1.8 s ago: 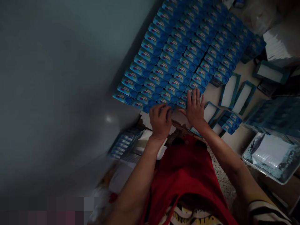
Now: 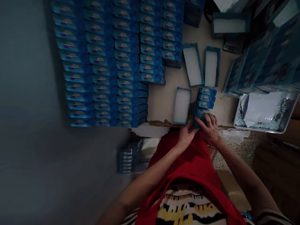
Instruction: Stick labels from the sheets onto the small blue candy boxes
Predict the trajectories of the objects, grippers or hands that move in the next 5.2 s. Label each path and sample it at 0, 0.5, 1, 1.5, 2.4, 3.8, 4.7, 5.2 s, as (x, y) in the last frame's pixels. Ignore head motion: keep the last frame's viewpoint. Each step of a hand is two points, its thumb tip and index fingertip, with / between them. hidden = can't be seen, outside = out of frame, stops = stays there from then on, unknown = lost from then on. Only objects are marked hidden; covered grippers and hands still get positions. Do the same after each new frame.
bunch of blue candy boxes: (152, 72) (152, 72) (152, 72) (148, 74) (181, 97) (178, 92) stops
bunch of blue candy boxes: (172, 53) (172, 53) (172, 53) (172, 53) (172, 53) (172, 53) (177, 95) (180, 116)
left hand: (198, 128)/(197, 121) (195, 117)/(191, 112) (168, 104)/(168, 97) (169, 107)/(168, 103) (177, 109)/(174, 101) (163, 112)/(160, 105) (164, 110)/(160, 105) (169, 130)/(169, 119)
right hand: (199, 126)/(195, 117) (198, 122)/(199, 109) (133, 80)/(136, 53) (146, 80)/(135, 59) (183, 108)/(181, 86) (165, 55)/(170, 26) unknown

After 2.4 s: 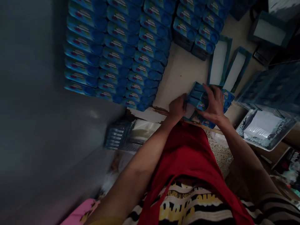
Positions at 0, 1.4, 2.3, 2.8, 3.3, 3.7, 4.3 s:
bunch of blue candy boxes: (199, 96) (198, 89) stops
bunch of blue candy boxes: (206, 39) (206, 39) (195, 89) (190, 113) (189, 109) (190, 106) (188, 111)
left hand: (187, 104)/(186, 95) (173, 102)/(171, 95) (174, 101)/(171, 94) (178, 125)/(180, 113) (185, 120)/(182, 109) (185, 111)/(183, 102) (183, 79)/(182, 69)
right hand: (197, 107)/(203, 84) (198, 45)/(215, 15) unknown

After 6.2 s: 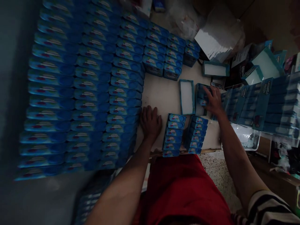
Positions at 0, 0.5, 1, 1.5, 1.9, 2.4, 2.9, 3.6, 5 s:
bunch of blue candy boxes: (203, 95) (200, 89) (201, 90) (199, 89) (199, 90) (205, 90) (209, 89) (205, 86) (204, 82)
left hand: (160, 116)/(157, 108) (160, 117)/(156, 109) (155, 116)/(155, 112) (198, 84)/(196, 82) (203, 75)/(200, 75) (199, 99)/(204, 87) (194, 102)/(204, 93) (195, 98)/(204, 94) (202, 76)/(199, 81)
right hand: (204, 104)/(204, 88) (198, 94)/(207, 77) (204, 94)/(209, 88) (203, 85)/(208, 81) (202, 85)/(206, 78) unknown

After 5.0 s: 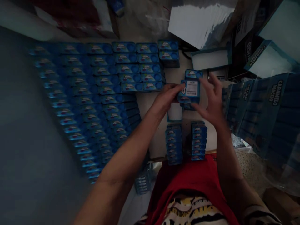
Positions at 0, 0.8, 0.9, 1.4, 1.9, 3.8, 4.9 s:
bunch of blue candy boxes: (191, 88) (190, 86) (191, 84) (192, 79) (190, 78) stops
bunch of blue candy boxes: (151, 78) (151, 78) (151, 78) (151, 78) (151, 78) (173, 107) (195, 101)
teal cardboard tray with white inside: (175, 110) (175, 110) (175, 110) (175, 110) (166, 100) (175, 110) (177, 104)
teal cardboard tray with white inside: (194, 91) (194, 91) (191, 95) (191, 97) (186, 96) hidden (193, 100)
left hand: (185, 83)/(186, 87) (186, 103)/(188, 96) (186, 99)/(188, 92) (189, 92)/(191, 84) (172, 93)/(169, 89) (162, 113)/(162, 110) (185, 104)/(184, 100)
right hand: (195, 97)/(198, 78) (203, 98)/(203, 93) (200, 102)/(200, 99) (196, 104)/(200, 99) (186, 101)/(189, 100) (174, 116)/(168, 93) (192, 111)/(187, 93)

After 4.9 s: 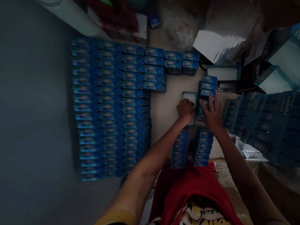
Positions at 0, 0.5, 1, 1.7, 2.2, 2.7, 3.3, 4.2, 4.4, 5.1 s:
bunch of blue candy boxes: (154, 80) (154, 80) (152, 81) (181, 93) (181, 90) stops
bunch of blue candy boxes: (129, 166) (129, 166) (129, 166) (129, 166) (129, 166) (129, 166) (129, 166) (130, 173) (122, 220) (179, 119)
teal cardboard tray with white inside: (189, 108) (188, 108) (183, 102) (183, 106) (184, 105) (188, 94) (188, 94) (188, 94) (188, 94) (186, 103)
left hand: (194, 109)/(193, 106) (184, 115)/(180, 107) (177, 111)/(173, 104) (173, 113)/(173, 102) (172, 114)/(170, 107) (156, 162)/(160, 157) (125, 168)/(121, 160) (119, 178)/(113, 167) (109, 198)/(101, 193) (176, 124)/(177, 112)
right hand: (201, 116)/(200, 99) (173, 97)/(179, 71) (153, 91)/(145, 66) (181, 101)/(181, 78) (166, 75)/(169, 46) (123, 112)/(123, 91) (138, 179)/(137, 159) (133, 175)/(131, 157) (138, 206)/(133, 184) (178, 123)/(182, 106)

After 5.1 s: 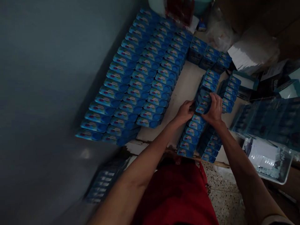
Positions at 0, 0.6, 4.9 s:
bunch of blue candy boxes: (203, 102) (203, 96) (198, 98)
teal cardboard tray with white inside: (202, 100) hidden (202, 94)
left hand: (193, 111)/(197, 101) (198, 96)/(198, 86) unknown
right hand: (198, 108)/(209, 92) (196, 99)/(204, 87) (214, 131)/(215, 129)

